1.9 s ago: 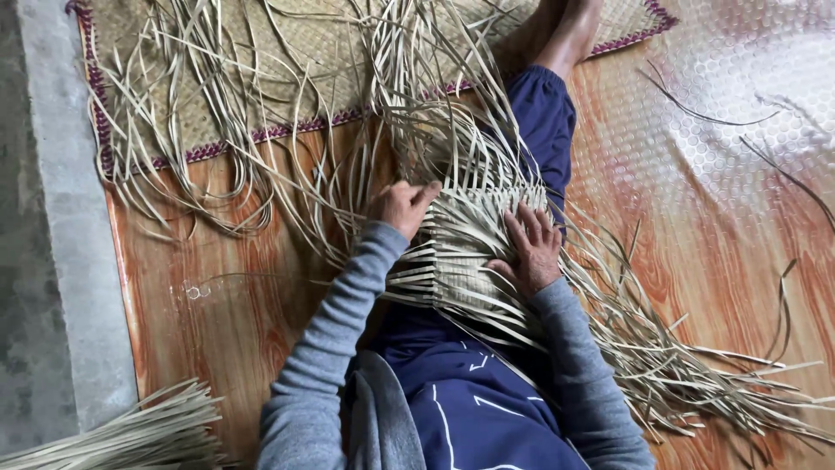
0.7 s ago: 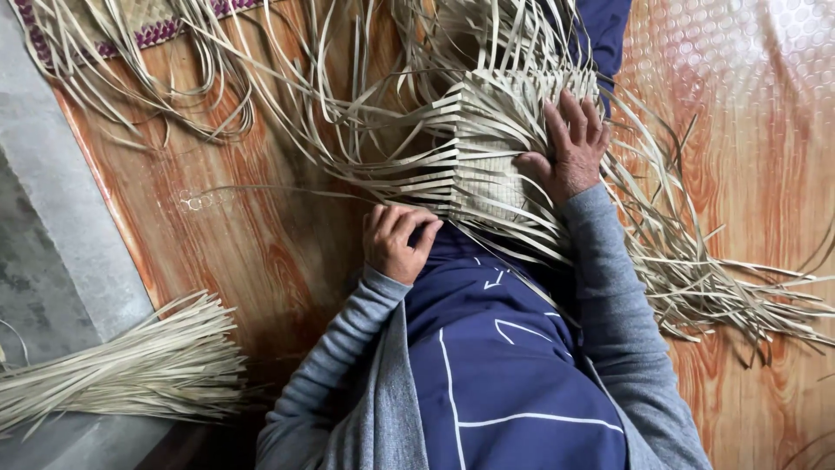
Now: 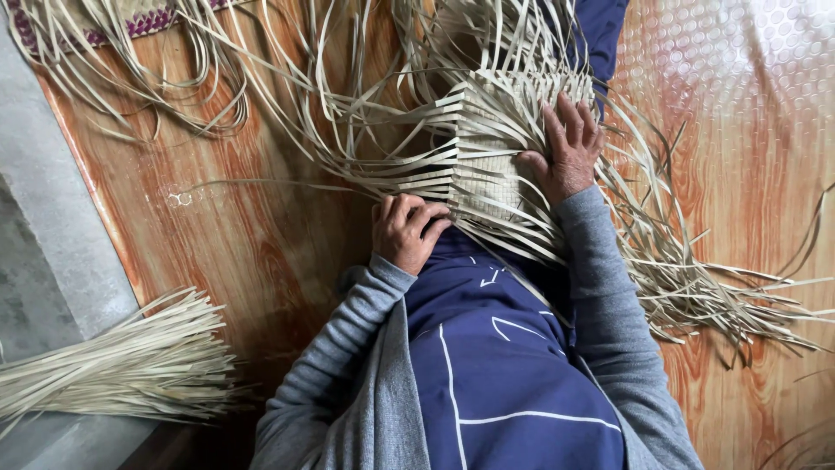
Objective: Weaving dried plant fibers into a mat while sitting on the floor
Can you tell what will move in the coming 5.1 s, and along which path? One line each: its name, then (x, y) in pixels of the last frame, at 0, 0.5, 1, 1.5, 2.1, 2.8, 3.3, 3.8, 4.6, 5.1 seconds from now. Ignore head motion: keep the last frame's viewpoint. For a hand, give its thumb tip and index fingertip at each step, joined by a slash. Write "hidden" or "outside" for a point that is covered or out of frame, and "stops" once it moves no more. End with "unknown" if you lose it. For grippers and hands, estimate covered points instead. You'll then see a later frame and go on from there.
partly woven fiber mat: (502, 154) (508, 157) (511, 159) (516, 160) (518, 164) (517, 165) (515, 167) (513, 178) (495, 193) (506, 195)
left hand: (453, 217)/(446, 209) (456, 217)/(455, 198) (470, 218)/(463, 175) (485, 195)/(473, 149) (490, 174)/(475, 129) (502, 144)/(488, 94) (476, 99)/(467, 80) (474, 124)/(472, 133) (453, 132)/(436, 132) outside
right hand: (513, 156)/(540, 104) (514, 160)/(542, 107) (517, 158)/(544, 107) (522, 157)/(550, 107) (524, 160)/(554, 111) (525, 160)/(555, 111) (523, 164)/(553, 115) (536, 176)/(542, 139) (514, 197)/(562, 144) (485, 210)/(541, 152)

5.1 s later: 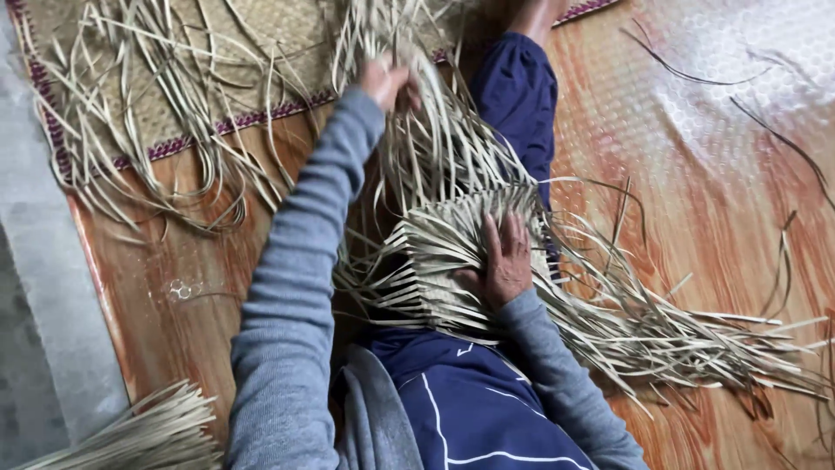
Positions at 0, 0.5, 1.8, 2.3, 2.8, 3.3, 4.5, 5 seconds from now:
left hand: (411, 67)/(413, 56) outside/(334, 7) (412, 196)/(410, 212) (389, 192)/(400, 189) (396, 197)/(420, 200) (416, 198)/(439, 199) (466, 197)/(486, 193) (471, 202)/(496, 192)
right hand: (451, 275)/(489, 218) (458, 273)/(489, 211) (470, 275)/(492, 216) stops

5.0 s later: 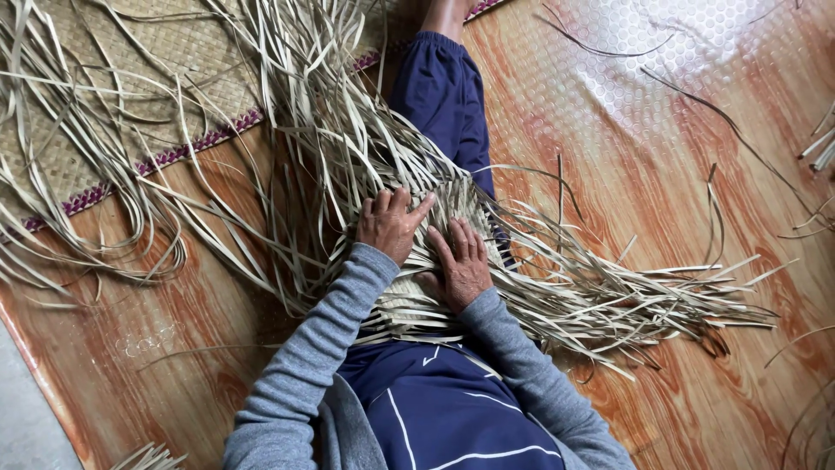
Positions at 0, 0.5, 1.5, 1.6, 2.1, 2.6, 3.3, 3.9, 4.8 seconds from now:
partly woven fiber mat: (421, 265) (420, 266) (420, 266) (421, 264) (422, 266) (427, 262) (427, 262) (424, 240) (432, 231)
left hand: (409, 211)/(432, 197) (413, 212)/(433, 198) (452, 205)/(459, 193) (459, 206)/(464, 192) (462, 218)/(458, 196) (465, 230)/(459, 199) (460, 229)/(462, 203) (469, 258)/(472, 230) (354, 206)/(348, 211)
right hand: (420, 278)/(428, 228) (420, 279)/(428, 230) (420, 279)/(436, 237) (420, 280)/(436, 237) (417, 279)/(434, 238) (484, 179)/(486, 155) (492, 178)/(495, 175) (462, 221)/(462, 183) (426, 249)/(434, 186)

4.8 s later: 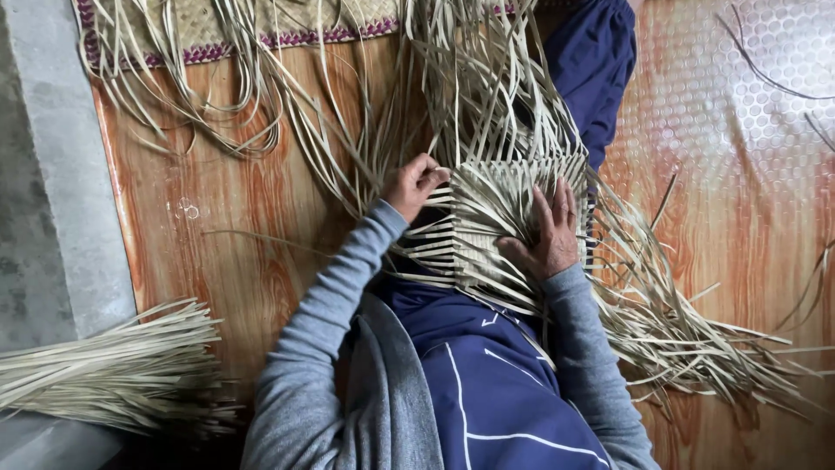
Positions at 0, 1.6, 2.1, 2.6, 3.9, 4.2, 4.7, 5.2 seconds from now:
partly woven fiber mat: (511, 228) (518, 230) (519, 227) (529, 198) (517, 213) stops
left hand: (448, 174)/(439, 176) (220, 207)/(236, 186) (354, 170)/(355, 147) (301, 206)/(302, 203) (355, 48)/(356, 45) (330, 22)/outside (338, 4)/(337, 5) (280, 9)/(280, 6)
right hand: (497, 244)/(534, 186) (501, 241)/(538, 187) (508, 238)/(544, 187) (515, 224)/(554, 171) (508, 246)/(549, 193) (498, 251)/(540, 202) (497, 243)/(521, 210) (509, 243)/(548, 194)

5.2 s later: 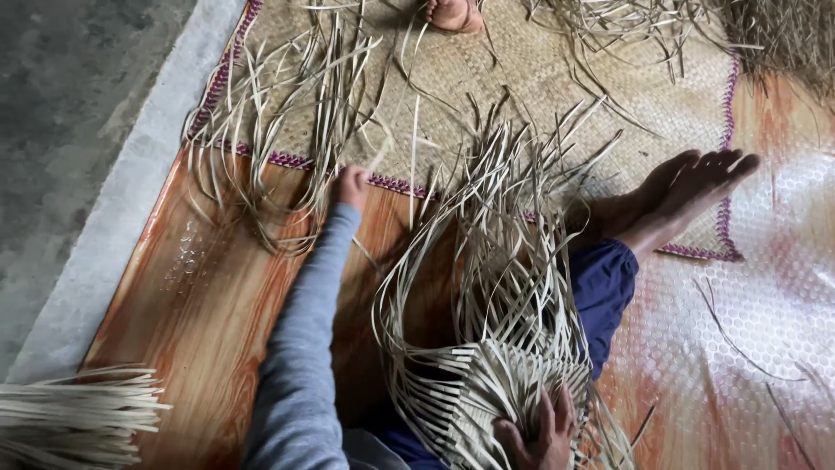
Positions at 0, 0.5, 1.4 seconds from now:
partly woven fiber mat: (511, 398) (514, 406) outside
single dried fiber strip: (382, 146) (243, 165) outside
left hand: (364, 174)/(366, 173) (228, 161)/(229, 160) outside
right hand: (496, 426)/(540, 390) (496, 431)/(542, 395) outside

